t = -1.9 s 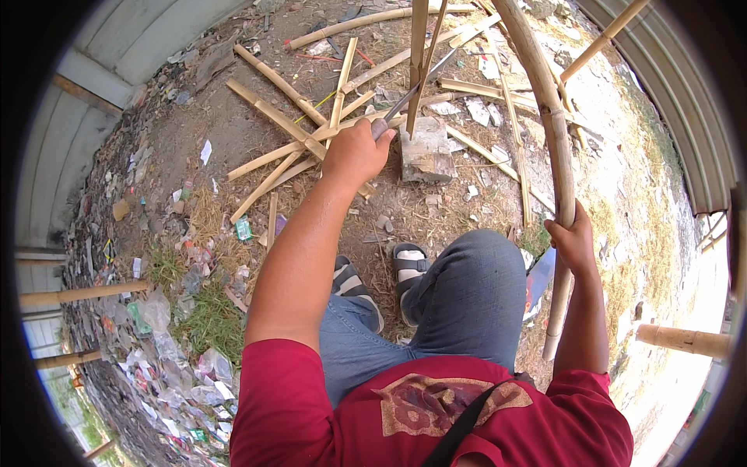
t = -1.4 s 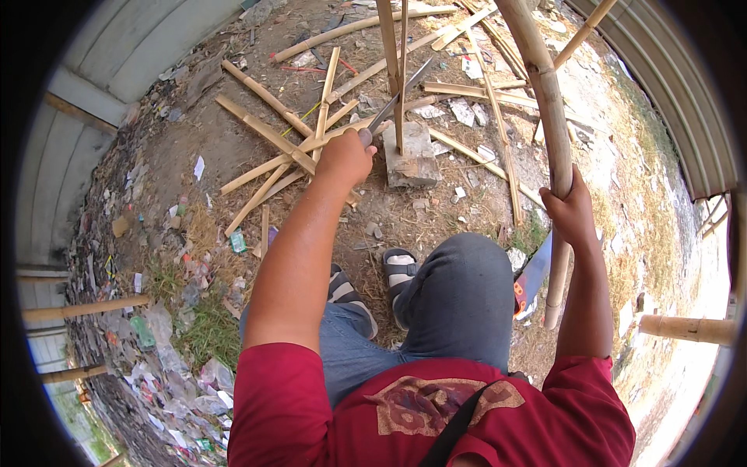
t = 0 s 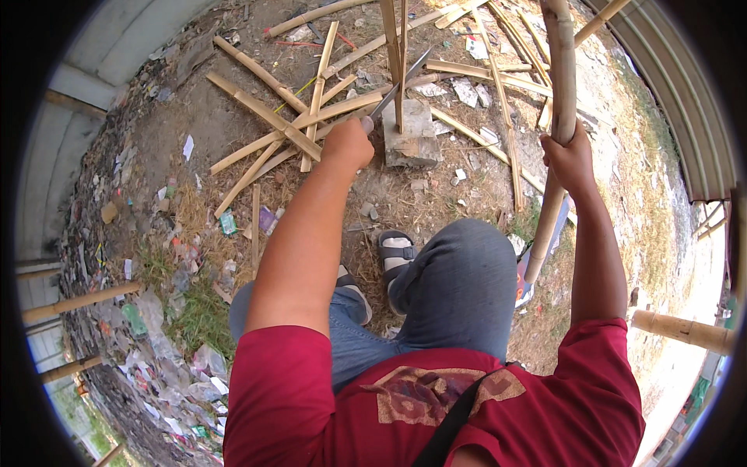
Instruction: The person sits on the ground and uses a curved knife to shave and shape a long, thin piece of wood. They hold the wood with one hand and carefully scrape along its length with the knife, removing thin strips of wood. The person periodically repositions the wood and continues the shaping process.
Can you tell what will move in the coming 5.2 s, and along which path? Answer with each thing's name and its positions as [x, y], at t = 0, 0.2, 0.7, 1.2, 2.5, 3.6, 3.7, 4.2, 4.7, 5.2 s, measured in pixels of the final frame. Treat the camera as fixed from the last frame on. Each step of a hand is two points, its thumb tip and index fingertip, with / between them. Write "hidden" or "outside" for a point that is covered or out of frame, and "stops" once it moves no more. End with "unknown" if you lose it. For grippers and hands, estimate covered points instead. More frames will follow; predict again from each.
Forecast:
long knife with brown handle: [390, 96] [383, 112] [390, 106] [396, 118] [331, 112] [224, 146] [223, 146] [225, 133] [226, 144] [270, 126]
thick round bamboo pole: [564, 105] [486, 155] [577, 116] [516, 133] [527, 190] [494, 141] stops
left hand: [367, 138]/[357, 132] [362, 147]/[354, 140] [367, 140]/[360, 139] [380, 142]/[370, 144] [314, 162]/[305, 155] [239, 195]/[238, 196] [238, 195]/[237, 196] [226, 193]/[240, 185] [248, 173]/[262, 167] [326, 353]/[335, 340]
right hand: [545, 147]/[553, 131] [506, 206]/[511, 190] [551, 127]/[560, 114] [527, 184]/[530, 171] [525, 238]/[537, 230] [515, 258]/[519, 252] [516, 257]/[519, 251] [279, 176]/[289, 169] [266, 201]/[272, 183] [279, 160]/[286, 161]

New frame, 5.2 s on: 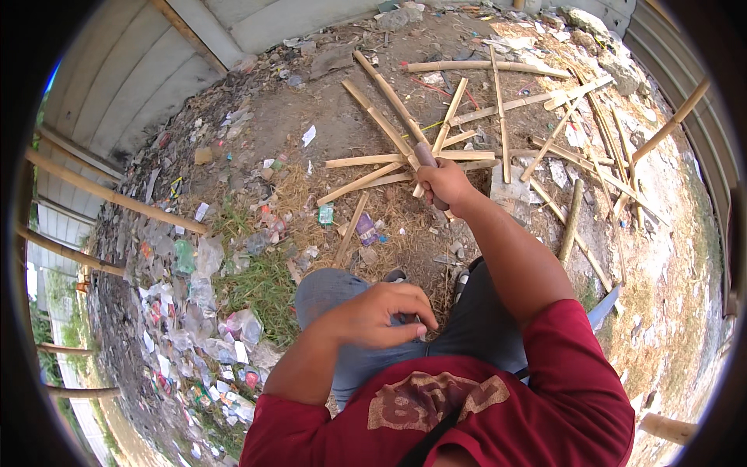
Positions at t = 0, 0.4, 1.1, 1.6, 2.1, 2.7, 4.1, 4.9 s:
long knife with brown handle: [419, 145] [474, 120] [483, 121] [482, 123] [483, 129] [506, 119] [481, 137] [446, 129]
long flat bamboo strip: [501, 111] [501, 111] [501, 111] [501, 111] [501, 111] [501, 111] [501, 111] [393, 147]
left hand: [421, 329]/[433, 320] [452, 412]/[474, 407] [454, 384]/[468, 371] [427, 386]/[411, 354] outside [312, 439]/[310, 383] [377, 171]/[383, 182] [320, 159]/[361, 159]
right hand: [418, 173]/[421, 177] [468, 149]/[470, 152] [477, 149]/[480, 152] [476, 151]/[480, 154] [474, 154]/[477, 161] [495, 147]/[500, 148] [489, 169]/[494, 163] [465, 180]/[467, 172]

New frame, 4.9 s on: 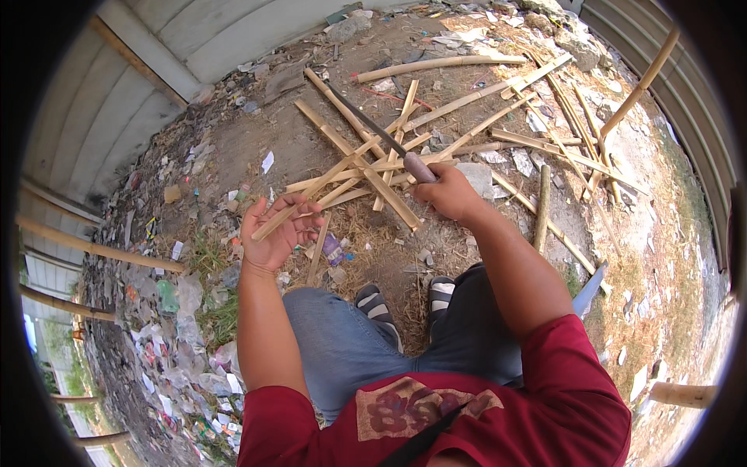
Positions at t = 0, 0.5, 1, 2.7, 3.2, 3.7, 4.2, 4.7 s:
long knife with brown handle: [390, 141] [370, 144] [348, 167] [350, 158] [315, 149] [333, 252] [327, 128] [377, 103]
long flat bamboo strip: [341, 167] [295, 176] [268, 143] [217, 134] [217, 150] [205, 156] [181, 137] [221, 121]
left hand: [262, 196]/[304, 188] [206, 196]/[229, 182] [133, 109]/[162, 121] unknown
right hand: [415, 191]/[419, 182] [391, 198]/[397, 192] [382, 227]/[390, 213] [370, 222]/[374, 208] [324, 229]/[329, 212] [348, 281]/[355, 277] [350, 194]/[356, 185] [362, 183]/[371, 162]

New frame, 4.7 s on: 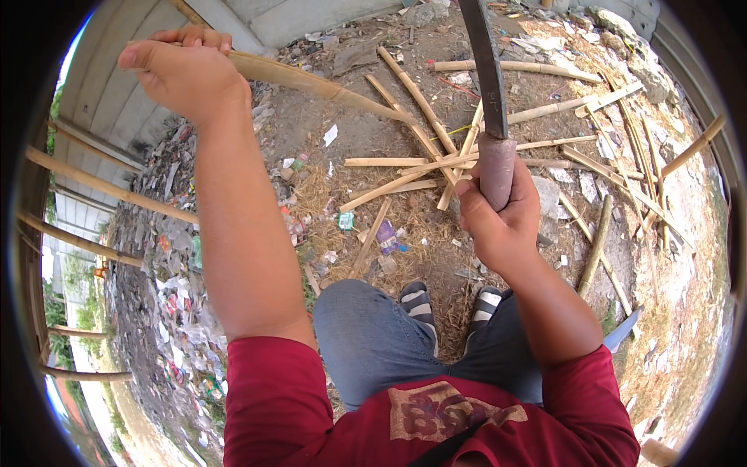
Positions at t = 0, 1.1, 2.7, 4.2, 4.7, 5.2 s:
long knife with brown handle: [493, 105] [391, 149] [495, 174] [378, 212] [360, 230] [369, 224]
long flat bamboo strip: [306, 84] [286, 98] hidden [277, 210] [263, 193] [273, 190]
right hand: [462, 187]/[474, 166] [415, 229]/[417, 210] [482, 247]/[486, 233] [399, 299]/[406, 278] [394, 307]/[399, 287] [402, 300]/[406, 281]

